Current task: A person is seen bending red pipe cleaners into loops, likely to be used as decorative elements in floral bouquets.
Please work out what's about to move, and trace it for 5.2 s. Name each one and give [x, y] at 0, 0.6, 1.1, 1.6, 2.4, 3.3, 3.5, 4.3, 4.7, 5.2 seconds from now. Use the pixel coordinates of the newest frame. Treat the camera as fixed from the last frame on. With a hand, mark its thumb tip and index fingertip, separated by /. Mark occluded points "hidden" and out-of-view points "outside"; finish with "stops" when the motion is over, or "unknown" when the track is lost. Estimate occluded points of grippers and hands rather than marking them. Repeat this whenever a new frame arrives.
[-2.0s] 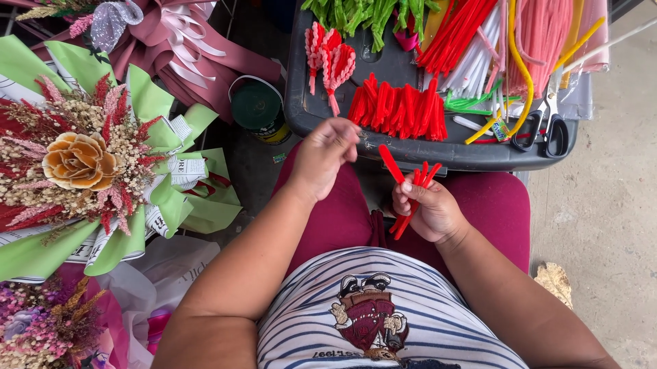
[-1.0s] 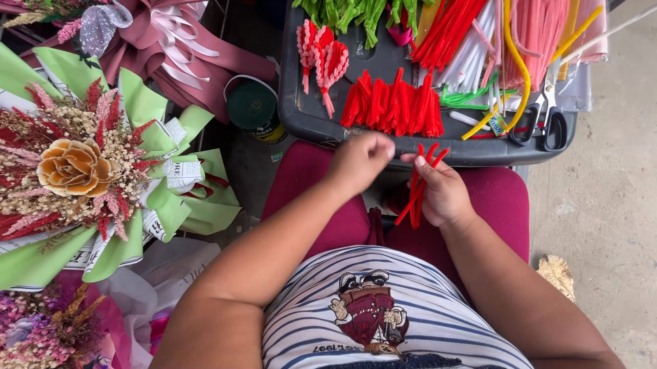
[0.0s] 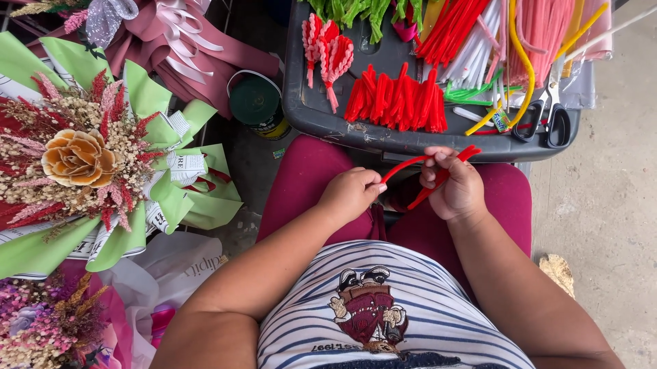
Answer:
red pipe cleaner: [404, 164] [381, 149] [383, 149] [378, 164] [377, 170] [379, 164] [382, 133] hidden hidden hidden
left hand: [381, 187]/[381, 184] [377, 167]/[377, 167] [381, 167]/[379, 166] [396, 185]/[398, 176] [400, 186]/[400, 181] [377, 150]/[379, 148] [382, 119]/[383, 109] [392, 169]/[398, 182] [388, 178]/[390, 184] [393, 185]/[394, 192]
right hand: [437, 154]/[428, 148] [388, 181]/[392, 178] [386, 181]/[391, 181] [392, 188]/[393, 187] [398, 192]/[394, 194] [391, 185]/[390, 181] [401, 179]/[392, 163] [424, 153]/[399, 153] [431, 148]/[414, 143] [437, 149]/[426, 142]

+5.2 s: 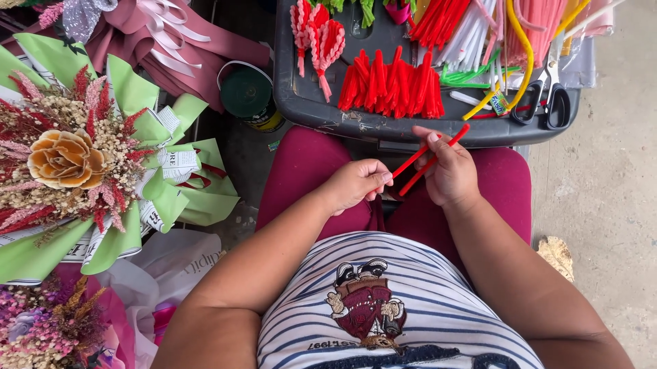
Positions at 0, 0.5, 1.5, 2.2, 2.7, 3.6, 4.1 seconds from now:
red pipe cleaner: [409, 162] [399, 151] [375, 134] [369, 152] [371, 156] hidden hidden
red pipe cleaner: [433, 161] [442, 158] [410, 170] [406, 179] [407, 178] [418, 166] [373, 167]
left hand: [389, 175]/[390, 182] [391, 181]/[390, 179] [374, 150]/[376, 151] [380, 157]/[386, 156] [361, 140]/[368, 140] [400, 50]/[389, 20] [365, 157]/[359, 156]
right hand: [433, 136]/[422, 129] [429, 137]/[425, 131] [383, 166]/[384, 170] [383, 173]/[384, 178] [385, 174]/[384, 177] [397, 158]/[394, 149] [380, 181]/[375, 175]

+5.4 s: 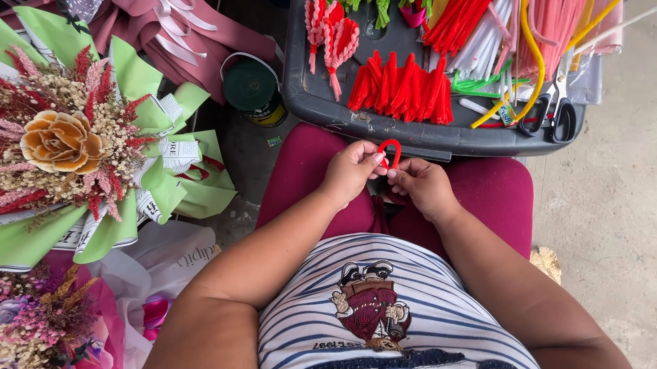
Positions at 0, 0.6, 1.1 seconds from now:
red pipe cleaner: [390, 146] [382, 156] [378, 161]
left hand: [380, 155]/[382, 153] [395, 175]/[398, 166] [380, 160]/[388, 160]
right hand: [387, 172]/[391, 175] [389, 176]/[389, 186] [391, 182]/[389, 189]

